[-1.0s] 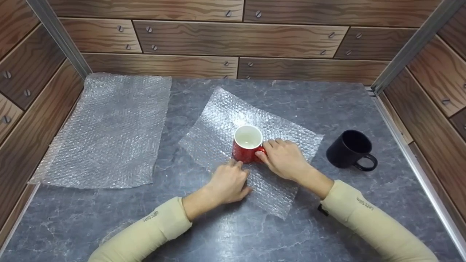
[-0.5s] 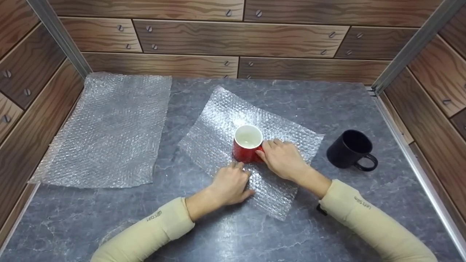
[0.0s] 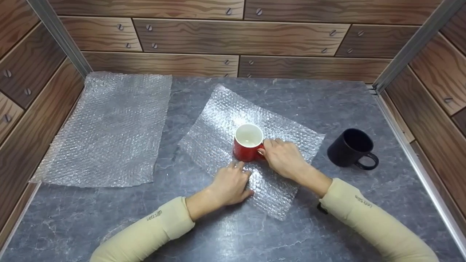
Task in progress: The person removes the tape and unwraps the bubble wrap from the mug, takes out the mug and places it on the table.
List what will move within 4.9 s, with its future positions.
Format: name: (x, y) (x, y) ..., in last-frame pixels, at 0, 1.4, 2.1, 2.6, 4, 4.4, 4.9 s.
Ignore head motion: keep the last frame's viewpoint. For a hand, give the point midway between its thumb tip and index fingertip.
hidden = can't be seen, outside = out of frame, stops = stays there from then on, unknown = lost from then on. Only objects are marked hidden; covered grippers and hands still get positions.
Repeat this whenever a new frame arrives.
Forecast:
red mug with white inside: (248, 143) (253, 149) (258, 151) (262, 150) (284, 148) (291, 149) (296, 150)
smaller bubble wrap sheet: (250, 151) (246, 159) (244, 156) (242, 153) (229, 145) (226, 142) (222, 138)
left hand: (257, 185) (247, 183) (237, 181) (232, 178) (214, 169) (211, 165) (207, 161)
right hand: (271, 153) (278, 156) (283, 158) (287, 158) (309, 157) (316, 157) (321, 158)

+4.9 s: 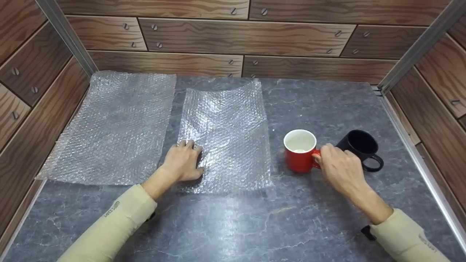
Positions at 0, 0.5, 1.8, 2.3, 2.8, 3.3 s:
red mug with white inside: (300, 151) (302, 151) (310, 152) stops
smaller bubble wrap sheet: (225, 138) (222, 133) (220, 131) (219, 128) (217, 124) hidden
left hand: (210, 161) (208, 157) (207, 154) (205, 151) (204, 147) unknown
right hand: (325, 159) (327, 158) (334, 160) stops

